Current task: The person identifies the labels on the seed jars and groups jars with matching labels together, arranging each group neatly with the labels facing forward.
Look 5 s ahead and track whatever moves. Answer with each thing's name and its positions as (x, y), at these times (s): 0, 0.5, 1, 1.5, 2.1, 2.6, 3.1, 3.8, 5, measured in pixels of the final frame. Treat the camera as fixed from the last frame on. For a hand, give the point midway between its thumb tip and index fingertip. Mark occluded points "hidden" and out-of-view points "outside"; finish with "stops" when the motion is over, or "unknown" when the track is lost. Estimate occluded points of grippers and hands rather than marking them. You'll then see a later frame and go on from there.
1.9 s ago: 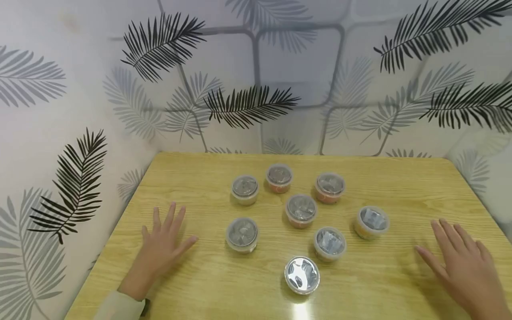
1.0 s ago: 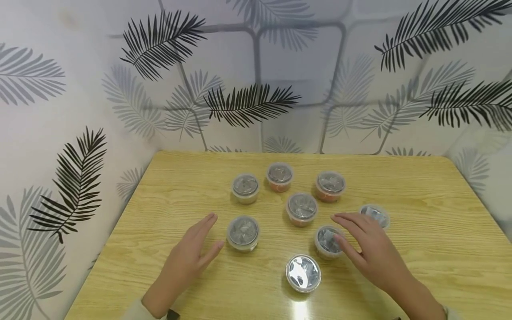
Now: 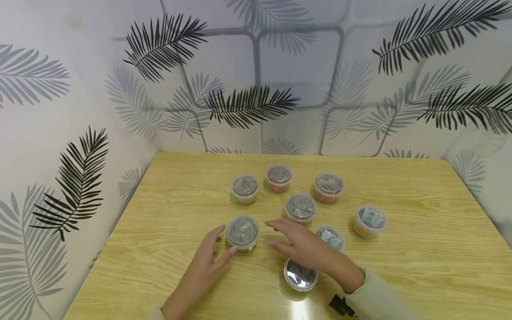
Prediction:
seed jar with pale yellow label: (242, 234) (243, 233) (244, 232) (242, 233) (244, 230) (253, 229) (257, 230) (259, 235) (261, 239)
left hand: (235, 230) (238, 230) (240, 229) (242, 227) (243, 224) (247, 223) (248, 223) (249, 223) (254, 228)
right hand: (267, 226) (259, 226) (258, 226) (257, 226) (262, 225) (270, 219) (273, 219) (271, 226) (273, 224)

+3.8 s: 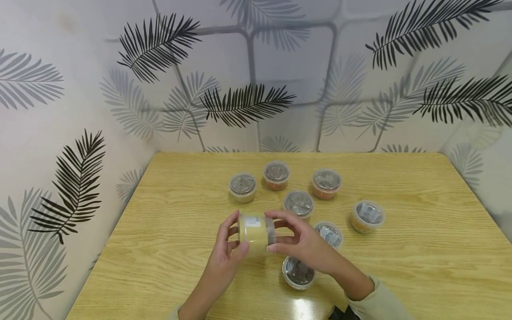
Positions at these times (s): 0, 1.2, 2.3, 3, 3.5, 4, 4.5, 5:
left hand: (246, 221) (251, 226) (256, 231) (253, 226) (253, 225) (255, 231) (254, 228) (253, 227)

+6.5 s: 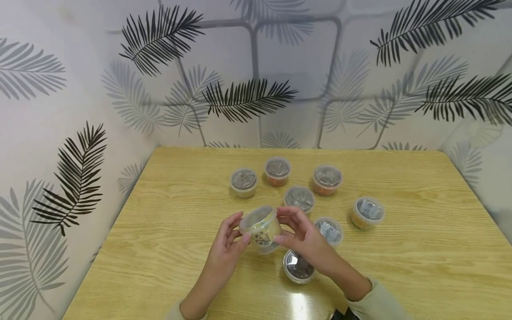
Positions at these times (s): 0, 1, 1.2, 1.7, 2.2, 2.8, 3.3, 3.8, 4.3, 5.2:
seed jar with pale yellow label: (262, 229) (258, 228) (258, 228) (256, 229) (245, 224) (216, 215) (197, 207) (185, 200) (181, 198) (182, 197)
left hand: (249, 219) (254, 221) (256, 220) (256, 221) (246, 217) (219, 208) (201, 202) (190, 195) (185, 193) (191, 191)
right hand: (276, 219) (269, 221) (269, 221) (268, 222) (279, 221) (311, 220) (320, 226) (320, 226) (321, 225) (331, 222)

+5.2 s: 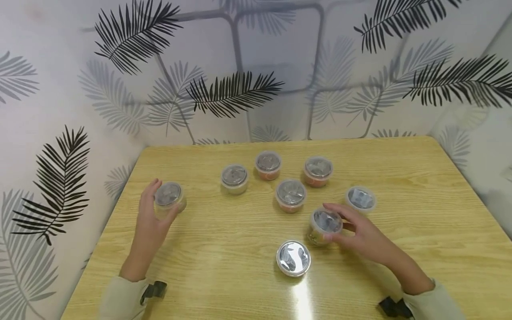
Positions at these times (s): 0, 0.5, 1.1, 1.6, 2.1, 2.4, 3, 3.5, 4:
seed jar with orange and black label: (325, 226) (310, 222) (283, 229) (279, 232) (276, 229) stops
left hand: (180, 192) (230, 204) (267, 211) (270, 212) (265, 211) (265, 211) (269, 213) (263, 211) (263, 212)
right hand: (321, 215) (311, 208) (287, 212) stops

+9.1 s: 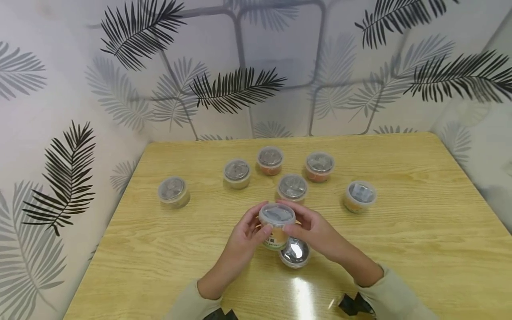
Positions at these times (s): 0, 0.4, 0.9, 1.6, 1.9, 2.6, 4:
seed jar with orange and black label: (276, 225) (276, 222) (270, 218) (259, 201) (253, 197) stops
left hand: (270, 209) (267, 207) (262, 206) (253, 194) (249, 190) (246, 190) (263, 218)
right hand: (280, 209) (284, 207) (282, 205) (266, 194) (260, 190) (257, 190) (288, 221)

